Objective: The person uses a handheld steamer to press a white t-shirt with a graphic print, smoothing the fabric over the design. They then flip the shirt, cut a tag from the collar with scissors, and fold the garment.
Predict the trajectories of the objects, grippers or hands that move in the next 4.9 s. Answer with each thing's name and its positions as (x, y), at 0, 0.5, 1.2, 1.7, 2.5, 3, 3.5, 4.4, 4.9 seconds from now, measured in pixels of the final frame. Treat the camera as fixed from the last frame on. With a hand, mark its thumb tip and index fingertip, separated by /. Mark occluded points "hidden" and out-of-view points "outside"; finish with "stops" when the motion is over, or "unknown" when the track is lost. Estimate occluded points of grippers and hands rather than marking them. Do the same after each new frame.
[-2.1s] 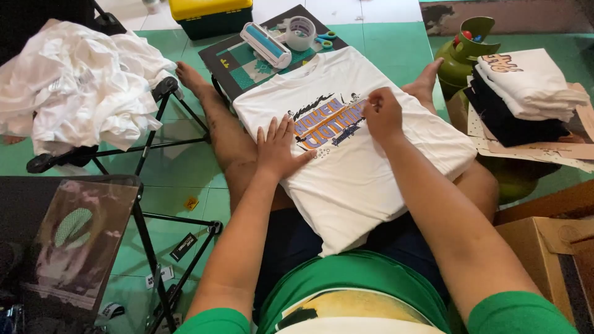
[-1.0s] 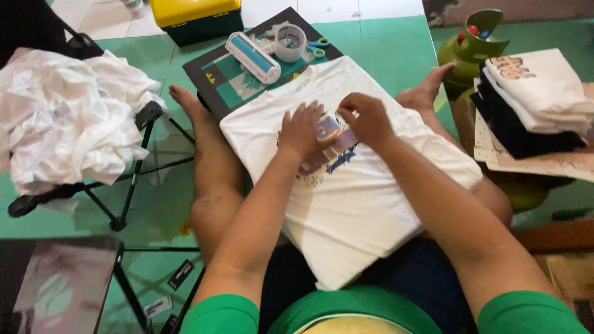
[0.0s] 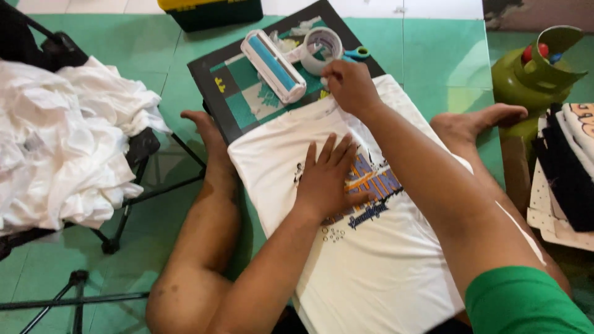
white lint roller with blue strip: (275, 66) (275, 66) (275, 66) (272, 54) (323, 73) (494, 130) (469, 133) (345, 151) (304, 152)
white t-shirt with purple and orange print: (367, 218) (367, 218) (367, 218) (367, 218) (367, 218) (367, 218) (353, 200) (343, 209) (343, 209)
black board with green cutting mat: (278, 78) (278, 78) (278, 78) (278, 78) (278, 78) (278, 78) (275, 62) (284, 64) (284, 64)
left hand: (372, 196)/(355, 145) (370, 191)/(354, 143) (366, 188)/(353, 144) (365, 189)/(350, 145) (317, 163)/(294, 125) (373, 227)/(362, 185) (270, 186)/(232, 164) (273, 193)/(271, 170) (277, 192)/(273, 172)
right hand: (329, 75)/(325, 77) (311, 70)/(302, 62) (299, 69)/(313, 80) (271, 76)/(290, 44) (403, 52)/(338, 76) (430, 161)/(419, 161) (470, 164)/(472, 156) (383, 176)/(375, 145) (363, 160)/(341, 144)

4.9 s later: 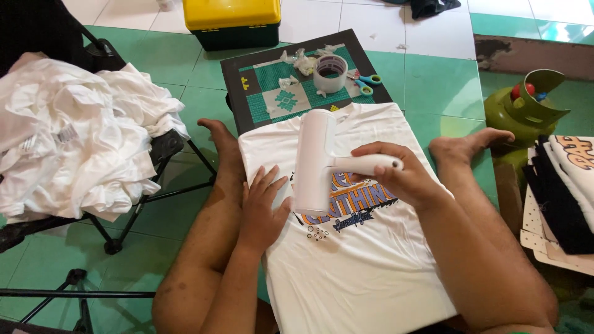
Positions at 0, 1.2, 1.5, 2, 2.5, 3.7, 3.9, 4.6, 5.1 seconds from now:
white lint roller with blue strip: (316, 162) (320, 193) (350, 181) (316, 201) (360, 181) (361, 186) (336, 191) (336, 196) (396, 180)
right hand: (376, 168)/(355, 154) (344, 167)/(338, 167) (374, 154)/(369, 155) (338, 173)/(334, 176) (383, 152)/(378, 153) (382, 153)/(379, 157) (365, 159)/(360, 163) (359, 165)/(356, 170) (429, 147)/(510, 129)

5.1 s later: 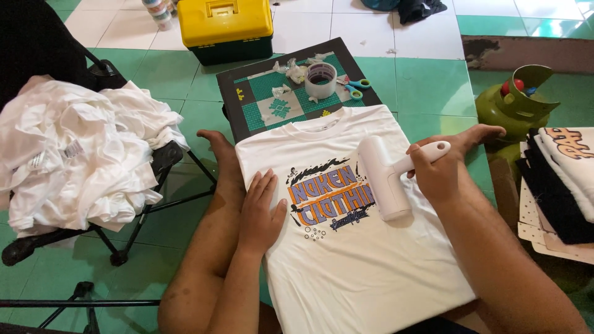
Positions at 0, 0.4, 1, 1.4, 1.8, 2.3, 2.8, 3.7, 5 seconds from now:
white lint roller with blue strip: (385, 177) (311, 202) (362, 186) (363, 182) (306, 210) (386, 179) (313, 203) (385, 185) (386, 177)
left hand: (282, 201)/(275, 175) (270, 198)/(262, 169) (275, 199)/(268, 172) (276, 202)/(268, 172) (268, 202)/(269, 173) (273, 204)/(268, 174) (272, 201)/(270, 175) (271, 203)/(268, 175) (270, 199)/(265, 172)
right hand: (414, 144)/(488, 123) (334, 167)/(331, 175) (388, 155)/(384, 158) (388, 150)/(385, 154) (322, 177)/(320, 180) (452, 123)/(450, 118) (331, 170)/(328, 172) (412, 153)/(473, 126) (440, 131)/(482, 123)

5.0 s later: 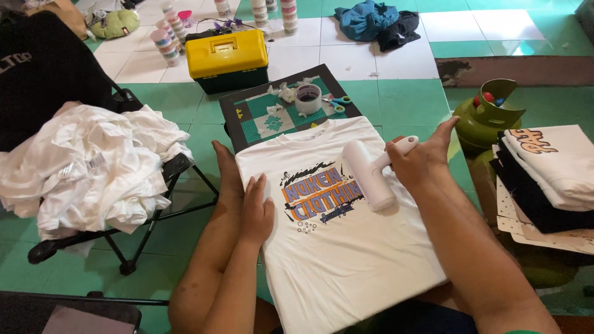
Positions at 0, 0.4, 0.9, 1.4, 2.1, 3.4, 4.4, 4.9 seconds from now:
white lint roller with blue strip: (369, 174) (312, 194) (340, 188) (362, 173) (339, 226) (364, 239) (380, 187) (321, 219)
white t-shirt with purple and orange print: (337, 213) (337, 213) (337, 213) (334, 213) (349, 225) (360, 247) stops
black board with green cutting mat: (289, 106) (289, 106) (289, 106) (290, 109) (290, 126) (279, 148) stops
left hand: (267, 199)/(263, 176) (265, 193)/(255, 171) (272, 196)/(263, 176) (254, 196)/(232, 181) (286, 259)/(291, 259) (286, 304)/(258, 279) (324, 233)/(310, 212) (329, 238)/(307, 209)
right hand: (408, 129)/(445, 123) (324, 158)/(324, 166) (354, 158)/(358, 160) (399, 147)/(397, 152) (375, 199)/(367, 207) (384, 210)/(384, 222) (401, 162)/(403, 171) (332, 193)/(336, 197)

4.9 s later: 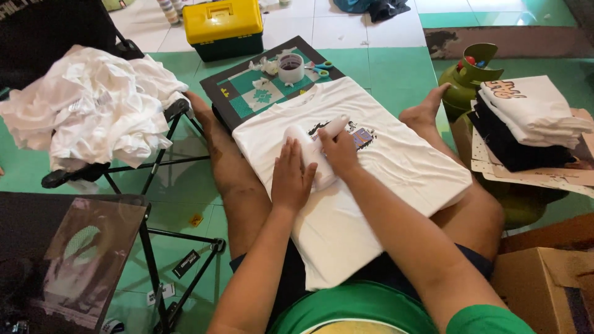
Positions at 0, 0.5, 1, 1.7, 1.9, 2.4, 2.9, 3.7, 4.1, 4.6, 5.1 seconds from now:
white lint roller with blue strip: (310, 156) (366, 131) (326, 144) (327, 148) (346, 137) (352, 134) (324, 147) (310, 160) (364, 128) (342, 131) (299, 162)
left hand: (316, 164)/(297, 141) (314, 169)/(306, 155) (303, 160)/(286, 139) (319, 168)/(303, 149) (319, 168)/(304, 151) (319, 168)/(304, 152) (311, 160)/(287, 139) (309, 162)/(292, 145) (314, 171)/(303, 155) (306, 160)/(287, 139) (307, 161)/(287, 143)
right hand: (320, 130)/(324, 137) (379, 106)/(384, 115) (339, 117)/(340, 123) (338, 122)/(342, 125) (355, 112)/(361, 114) (363, 109)/(367, 113) (342, 110)/(333, 118) (322, 129)/(320, 135) (379, 100)/(379, 107) (359, 101)/(354, 106) (306, 130)/(308, 136)

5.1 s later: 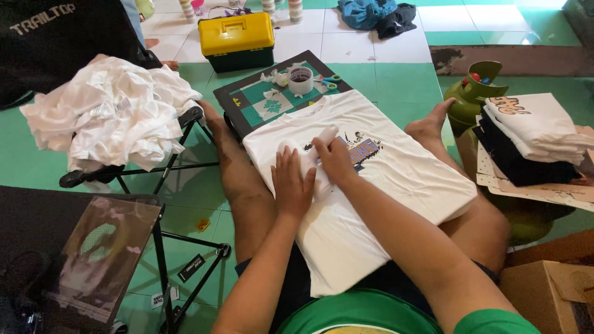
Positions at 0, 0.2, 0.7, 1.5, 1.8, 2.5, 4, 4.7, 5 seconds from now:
white lint roller with blue strip: (306, 170) (332, 153) (366, 138) (327, 165) (359, 145) (305, 179) (311, 171) (365, 140) (367, 139)
left hand: (314, 168)/(296, 151) (324, 173)/(309, 160) (325, 173)/(306, 155) (324, 174)/(306, 155) (323, 179)/(310, 164) (305, 169)/(279, 146) (307, 170)/(284, 147) (321, 180)/(311, 166) (320, 180)/(312, 165)
right hand: (315, 139)/(316, 145) (345, 124)/(347, 133) (380, 111)/(384, 122) (339, 136)/(341, 143) (374, 117)/(377, 127) (311, 148)/(315, 157) (324, 140)/(326, 148) (381, 114)/(386, 121) (382, 114)/(388, 120)

